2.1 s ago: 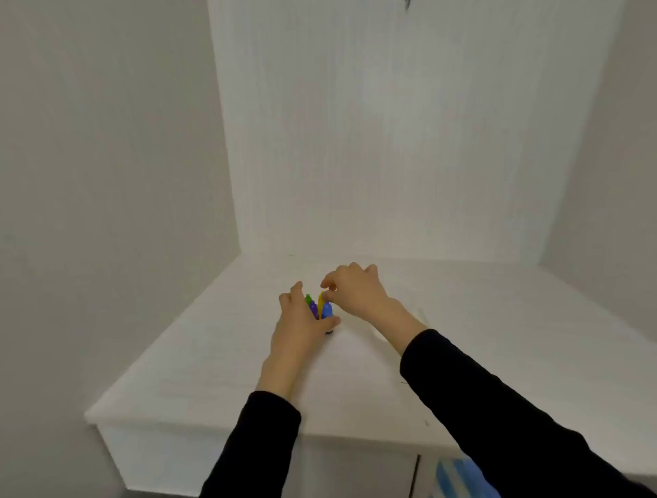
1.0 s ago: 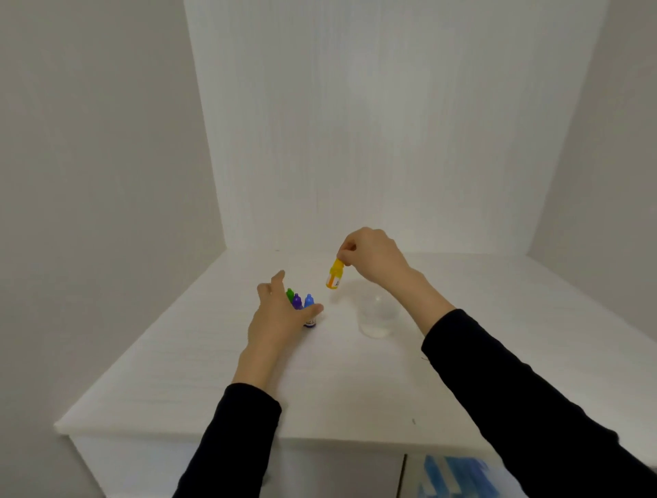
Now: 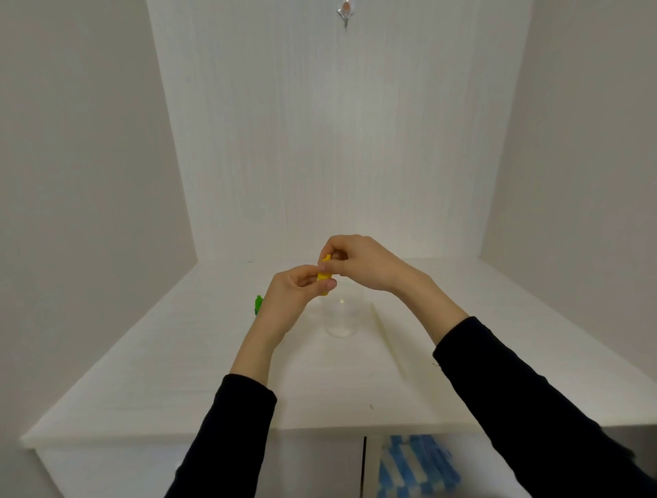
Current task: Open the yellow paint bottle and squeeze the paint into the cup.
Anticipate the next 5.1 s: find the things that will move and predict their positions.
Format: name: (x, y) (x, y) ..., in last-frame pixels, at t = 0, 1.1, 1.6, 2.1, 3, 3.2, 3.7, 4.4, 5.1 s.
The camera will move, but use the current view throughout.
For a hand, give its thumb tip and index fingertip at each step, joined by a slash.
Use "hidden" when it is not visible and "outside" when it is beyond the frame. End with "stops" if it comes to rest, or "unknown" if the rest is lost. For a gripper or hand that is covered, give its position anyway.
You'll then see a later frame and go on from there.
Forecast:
yellow paint bottle: (323, 281) (309, 276) (318, 263) (333, 250) (338, 249) (337, 250) (336, 254) (318, 267) (323, 265)
yellow bottle cap: (326, 261) (321, 266) (369, 277) (374, 282) (373, 279) (372, 279) (373, 280) (356, 265) (354, 264)
left hand: (334, 283)/(334, 274) (309, 266)/(314, 275) (322, 258)/(320, 265) (344, 248)/(331, 252) (347, 247)/(332, 249) (347, 247)/(332, 250) (346, 250)/(332, 252) (319, 263)/(320, 271) (322, 259)/(321, 266)
right hand: (319, 265)/(322, 267) (326, 256)/(324, 254) (368, 281)/(362, 276) (376, 284)/(370, 279) (374, 282)/(369, 277) (374, 282)/(369, 278) (374, 282)/(370, 278) (357, 269)/(352, 262) (354, 266)/(350, 259)

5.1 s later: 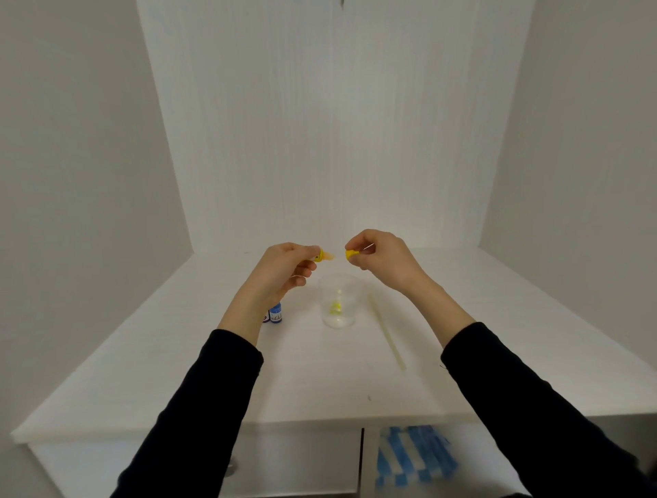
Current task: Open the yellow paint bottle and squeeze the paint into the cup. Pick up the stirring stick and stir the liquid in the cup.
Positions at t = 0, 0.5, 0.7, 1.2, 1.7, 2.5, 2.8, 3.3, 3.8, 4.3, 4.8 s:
yellow paint bottle: (319, 256) (324, 255) (324, 256) (322, 257) (315, 262) (312, 264) (311, 259) (295, 251) (290, 284) (286, 309) (288, 310)
yellow bottle cap: (351, 254) (352, 255) (351, 256) (344, 253) (327, 255) (319, 249) (318, 254) (300, 239) (290, 265) (289, 283) (289, 300)
translucent stirring stick: (386, 332) (386, 332) (386, 332) (386, 332) (386, 332) (386, 332) (386, 332) (386, 332) (385, 330) (386, 293) (360, 270)
left hand: (319, 250)/(317, 257) (327, 248)/(321, 255) (329, 249)/(322, 253) (321, 254)/(323, 259) (317, 255)/(318, 261) (312, 261)/(322, 265) (320, 265)/(311, 261) (300, 246)/(305, 232) (295, 269)/(289, 265) (274, 293)/(276, 289) (287, 288)/(282, 283)
right hand: (351, 256)/(347, 249) (353, 258)/(349, 251) (352, 259)/(349, 252) (346, 256)/(340, 249) (332, 248)/(328, 242) (322, 244)/(314, 243) (314, 237)/(330, 255) (352, 227)/(353, 236) (378, 324)/(393, 320) (382, 284)/(379, 277) (369, 264)/(352, 260)

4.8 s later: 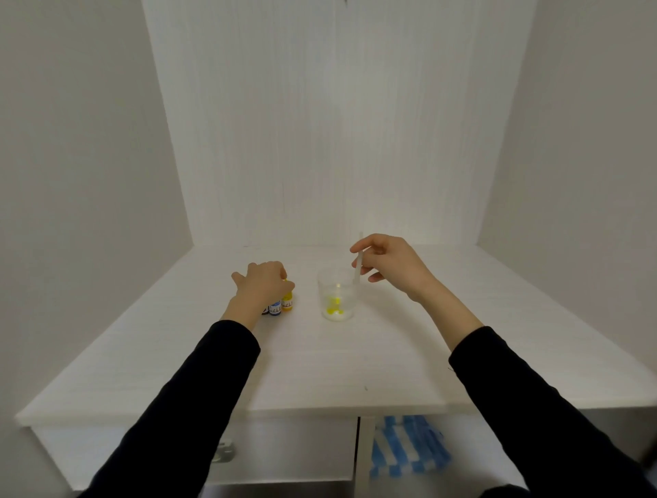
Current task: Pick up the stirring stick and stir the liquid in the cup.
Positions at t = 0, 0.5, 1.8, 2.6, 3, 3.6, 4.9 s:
yellow paint bottle: (287, 302) hidden (287, 287) stops
translucent stirring stick: (359, 263) (357, 221) (339, 261) (338, 261) (344, 260) (339, 261) (344, 259)
left hand: (287, 281)/(282, 276) (342, 280)/(316, 246) (320, 306)/(336, 276) (336, 305)/(344, 276) stops
right hand: (368, 258)/(352, 253) (355, 224)/(353, 227) (337, 257)/(331, 255) (336, 254)/(335, 253) (343, 253)/(338, 252) (337, 258)/(333, 258) (345, 258)/(339, 259)

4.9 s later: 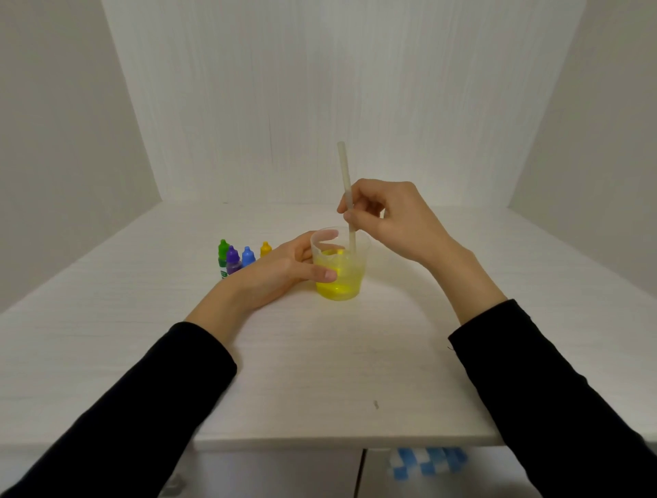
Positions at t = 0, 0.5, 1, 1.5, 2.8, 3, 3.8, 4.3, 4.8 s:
translucent stirring stick: (349, 211) (331, 212) (352, 210) (353, 209) (352, 214) (355, 214) (332, 216) (351, 210) (338, 211)
right hand: (349, 213)/(341, 215) (327, 209)/(324, 206) (349, 204)/(342, 200) (351, 213)/(343, 212) (353, 215)/(343, 216) (351, 221)/(346, 226) (329, 211)/(322, 208) (345, 207)/(334, 207) (328, 216)/(329, 229)

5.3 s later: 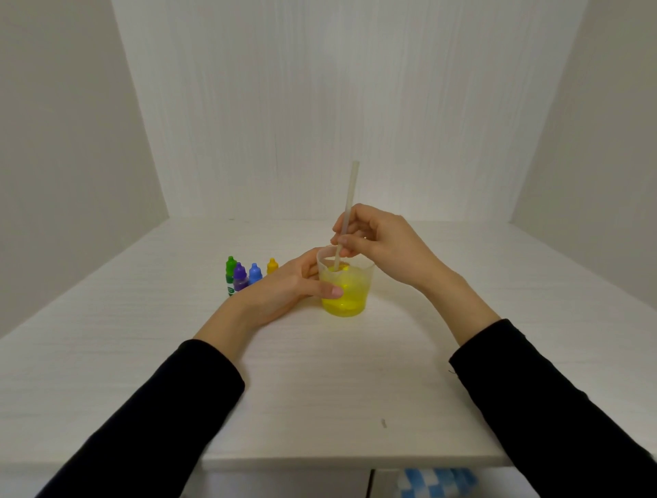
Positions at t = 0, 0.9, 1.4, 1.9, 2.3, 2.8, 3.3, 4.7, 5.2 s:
translucent stirring stick: (344, 229) (348, 228) (337, 229) (356, 229) (358, 231) (340, 231) (340, 235) (335, 231) (357, 229)
right hand: (339, 238)/(336, 232) (349, 248)/(336, 241) (330, 241)/(325, 235) (354, 233)/(342, 228) (361, 242)/(345, 240) (331, 247)/(329, 242) (338, 236)/(328, 231) (329, 240)/(323, 234) (353, 233)/(343, 228)

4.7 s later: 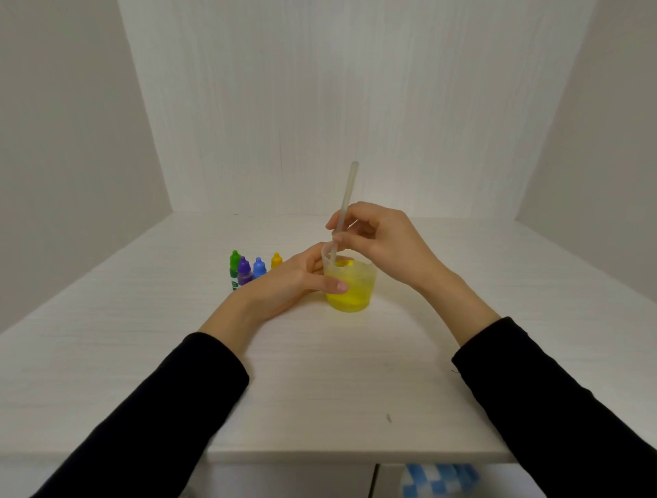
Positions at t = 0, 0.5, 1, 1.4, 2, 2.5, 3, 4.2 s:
translucent stirring stick: (340, 226) (362, 224) (359, 225) (344, 225) (349, 226) (366, 224) (348, 224) (364, 224)
right hand: (334, 235)/(328, 228) (358, 227)/(349, 222) (360, 240)/(346, 237) (333, 242)/(330, 235) (347, 228)/(338, 221) (364, 234)/(351, 230) (337, 243)/(334, 236) (363, 237)/(349, 233)

